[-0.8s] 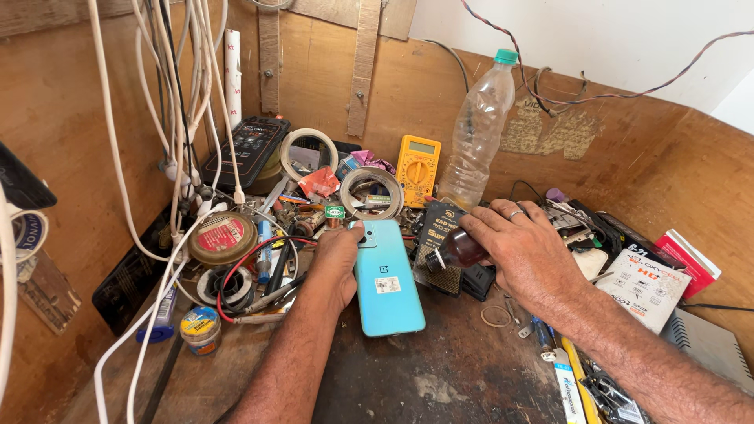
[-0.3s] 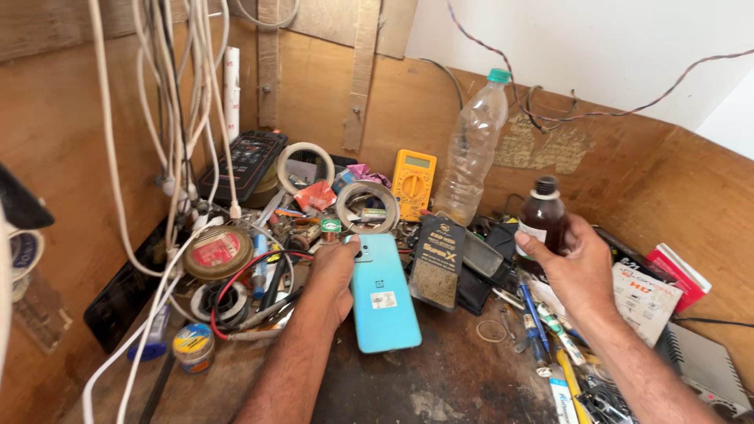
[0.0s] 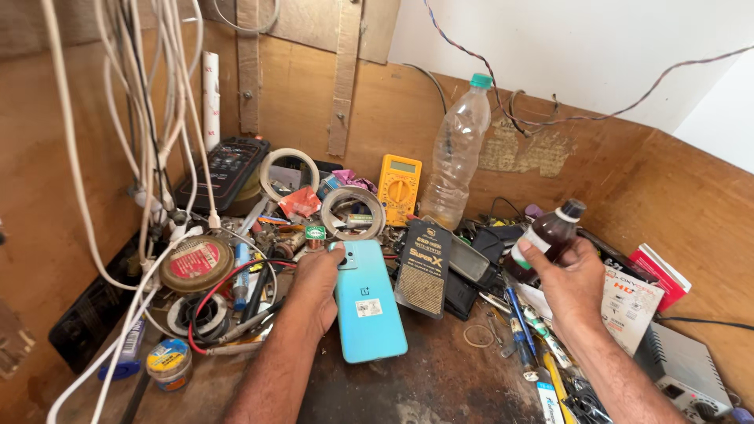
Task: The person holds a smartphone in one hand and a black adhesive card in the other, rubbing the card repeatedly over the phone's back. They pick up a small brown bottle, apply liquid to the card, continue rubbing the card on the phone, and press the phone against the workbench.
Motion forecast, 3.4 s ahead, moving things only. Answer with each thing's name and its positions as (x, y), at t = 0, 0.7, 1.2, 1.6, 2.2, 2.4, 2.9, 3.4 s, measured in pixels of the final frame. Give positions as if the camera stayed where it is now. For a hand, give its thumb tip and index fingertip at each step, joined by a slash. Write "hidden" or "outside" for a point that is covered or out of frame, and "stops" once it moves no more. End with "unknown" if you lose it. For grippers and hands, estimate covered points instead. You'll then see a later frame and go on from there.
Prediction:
small brown bottle: (543, 241) (542, 253) stops
black card with gold lettering: (423, 267) (423, 267) (423, 267) (424, 260) (425, 252) (424, 248) stops
right hand: (526, 246)/(547, 237) (517, 265)/(559, 256) (451, 303)/(446, 324) (448, 288)/(445, 308) (448, 284)/(440, 302) (448, 282)/(439, 300) (447, 277)/(438, 296) (447, 275)/(433, 288)

